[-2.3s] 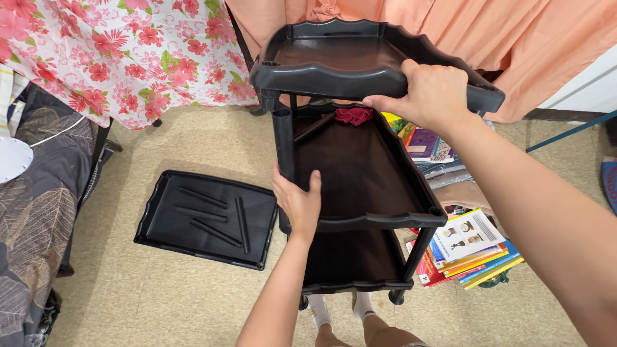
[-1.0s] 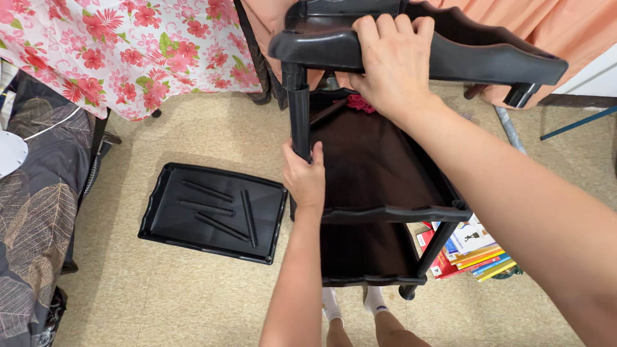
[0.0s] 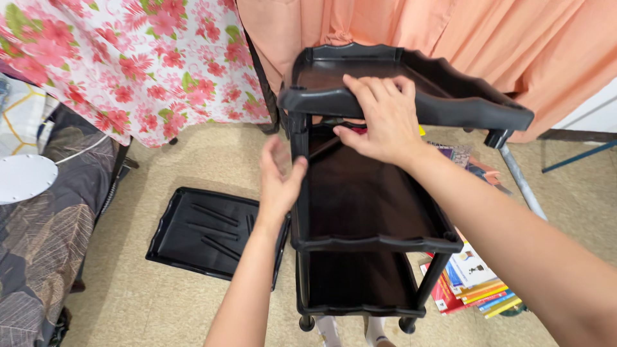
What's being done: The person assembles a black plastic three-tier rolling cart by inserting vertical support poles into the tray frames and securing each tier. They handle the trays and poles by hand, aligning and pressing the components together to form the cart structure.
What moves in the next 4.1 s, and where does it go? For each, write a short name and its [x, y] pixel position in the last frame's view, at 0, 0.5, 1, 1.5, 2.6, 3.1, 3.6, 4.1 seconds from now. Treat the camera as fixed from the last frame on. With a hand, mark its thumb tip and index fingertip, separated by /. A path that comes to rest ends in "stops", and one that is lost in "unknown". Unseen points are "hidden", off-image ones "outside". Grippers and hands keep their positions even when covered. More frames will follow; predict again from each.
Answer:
black plastic three-tier cart: [371, 178] [368, 168] [362, 171] [356, 167] [355, 170] [355, 170] [362, 174] [360, 164]
black plastic support pole: [300, 178] [301, 171] [303, 181] [305, 171] [302, 186] [301, 189] [300, 174] [297, 164]
left hand: [303, 157]/[275, 132] [320, 103]/[315, 79] [309, 104]/[304, 83] [312, 106]/[307, 83] [321, 189]/[299, 182] [322, 191]/[311, 193] [325, 191]/[289, 179] [317, 179]/[306, 182]
right hand: [341, 131]/[348, 78] [326, 165]/[333, 138] [278, 164]/[291, 165] [305, 166]/[298, 149] [281, 162]/[285, 155] [321, 189]/[319, 169] [342, 125]/[311, 94] [344, 84]/[317, 50]

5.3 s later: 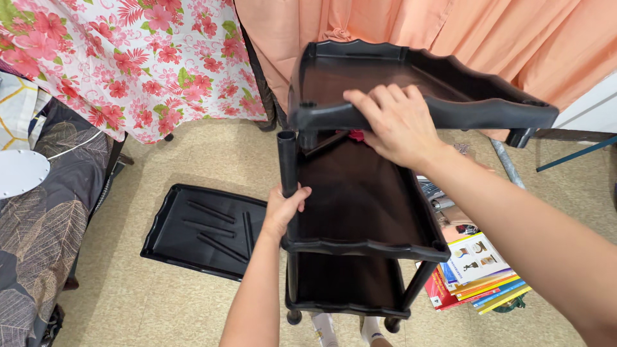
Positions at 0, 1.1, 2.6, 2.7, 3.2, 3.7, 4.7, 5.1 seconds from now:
black plastic three-tier cart: [362, 178] [381, 181] [381, 177] [381, 177] [379, 177] [377, 176] [371, 174] [377, 174]
black plastic support pole: [289, 183] [311, 176] [304, 164] [304, 163] [306, 165] [303, 174] stops
left hand: [309, 188]/[301, 192] [328, 177]/[310, 174] [319, 161]/[305, 165] [320, 162]/[312, 170] [324, 168]/[306, 164] [323, 181]/[316, 175] [297, 157]/[312, 171] [323, 177]/[305, 179]
right hand: [365, 136]/[349, 94] [384, 130]/[372, 97] [368, 113]/[360, 82] [368, 112]/[360, 81] [369, 117]/[362, 84] [376, 122]/[364, 89] [370, 125]/[364, 92] [370, 126]/[363, 93]

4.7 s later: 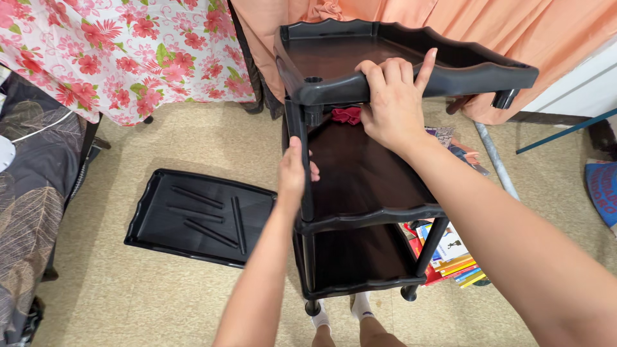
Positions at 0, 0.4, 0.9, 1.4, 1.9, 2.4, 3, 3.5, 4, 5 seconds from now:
black plastic three-tier cart: [369, 156] [377, 156] [379, 154] [378, 153] [382, 151] [380, 153] [385, 156] [380, 145] [387, 146] [376, 170]
black plastic support pole: [302, 159] [308, 158] [313, 153] [315, 147] [320, 143] [311, 150] [325, 152] [312, 130] [319, 132] [295, 198]
left hand: [294, 141]/[309, 155] [321, 160]/[302, 164] [319, 176]/[312, 174] [311, 138]/[305, 148] [314, 152]/[302, 149] [312, 163]/[305, 167] [325, 147]/[304, 154] [307, 144]/[302, 139] [314, 130]/[291, 138] [312, 182]/[308, 183]
right hand: [369, 105]/[364, 71] [369, 107]/[363, 71] [361, 104]/[358, 68] [362, 104]/[358, 67] [362, 104]/[356, 66] [361, 106]/[356, 67] [362, 115]/[358, 71] [364, 120]/[353, 82] [358, 108]/[351, 62] [319, 215]/[328, 210]

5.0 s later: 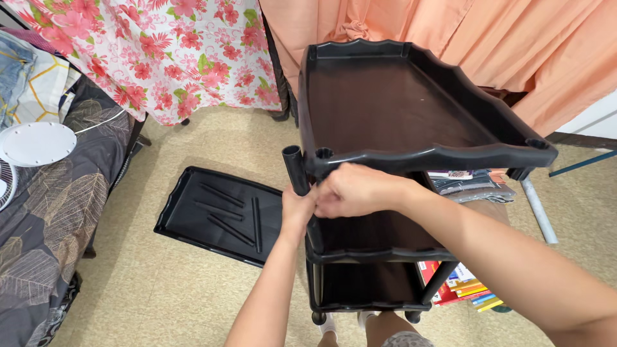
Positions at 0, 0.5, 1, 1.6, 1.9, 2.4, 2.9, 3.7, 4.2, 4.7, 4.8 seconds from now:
black plastic three-tier cart: [381, 178] [376, 186] [377, 192] [384, 188] [398, 196] [408, 210] [394, 220] [380, 239] [366, 238] [382, 233] [394, 233]
black plastic support pole: [303, 195] [246, 170] [303, 217] [349, 207] hidden hidden hidden hidden hidden hidden hidden
left hand: [322, 186]/[319, 186] [261, 135]/[255, 145] [301, 186]/[301, 190] [308, 183]/[306, 176] [300, 163]/[322, 164] [331, 213]/[322, 212] [321, 232]/[319, 232] [307, 242]/[307, 244] [294, 252]/[295, 254] [337, 275]/[336, 276] [351, 282]/[350, 280]
right hand: [325, 214]/[334, 211] [307, 163]/[305, 126] [367, 167]/[398, 142] [366, 189]/[399, 169] [381, 205]/[413, 193] [393, 282]/[417, 263] [392, 335]/[411, 327] [469, 323]/[503, 302] [477, 300]/[491, 274] [512, 256]/[516, 228] [523, 248]/[526, 220]

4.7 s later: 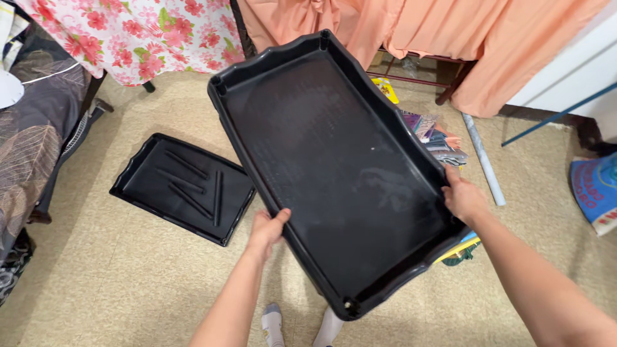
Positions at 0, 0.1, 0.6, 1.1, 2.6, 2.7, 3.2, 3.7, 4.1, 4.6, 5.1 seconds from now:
black plastic three-tier cart: [333, 173] [344, 174] [341, 173] [340, 174] [280, 172] [273, 173] [258, 165] [260, 157] [252, 169] [248, 148] [281, 138]
left hand: [288, 209]/[288, 212] [300, 214]/[301, 215] [263, 165]/[240, 150] [251, 114]/[237, 93] [145, 181]/[132, 180] [137, 191]/[122, 191] [124, 201]/[103, 203] [140, 189]/[125, 188] [134, 219]/[116, 211] [170, 225]/[145, 225] [253, 233]/[236, 234]
right hand: [445, 190]/[449, 165] [454, 183]/[458, 158] [406, 185]/[413, 155] [376, 153]/[386, 128] [276, 93]/[275, 84] [262, 91]/[260, 81] [258, 127]/[256, 105] [233, 256]/[224, 209] [258, 253]/[241, 222] [290, 215]/[274, 190] [356, 177]/[376, 146]

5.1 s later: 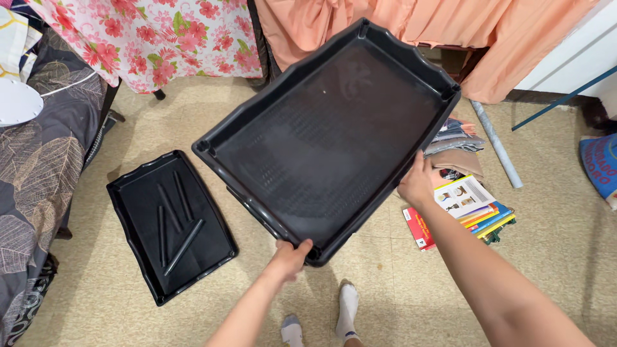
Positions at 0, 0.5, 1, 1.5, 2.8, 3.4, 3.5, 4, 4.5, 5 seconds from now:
black plastic three-tier cart: [328, 143] [341, 150] [318, 141] [312, 130] [339, 113] [342, 118] [348, 122] [354, 132] [356, 123] [366, 106]
left hand: [309, 241]/[287, 243] [241, 162]/[224, 145] [224, 174]/[198, 155] [240, 189]/[205, 178] [308, 203]/[294, 176] [309, 179]/[307, 165] [317, 167]/[315, 152] [322, 136]/[319, 121] [381, 140]/[383, 98] [395, 116]/[385, 105]
right hand: [403, 178]/[423, 146] [362, 211]/[398, 207] [373, 194]/[405, 175] [380, 163]/[403, 138] [403, 175]/[397, 180] [424, 151]/[416, 158] [435, 138]/[427, 151] [437, 125]/[431, 136] [433, 103]/[425, 119] [450, 80]/[442, 98]

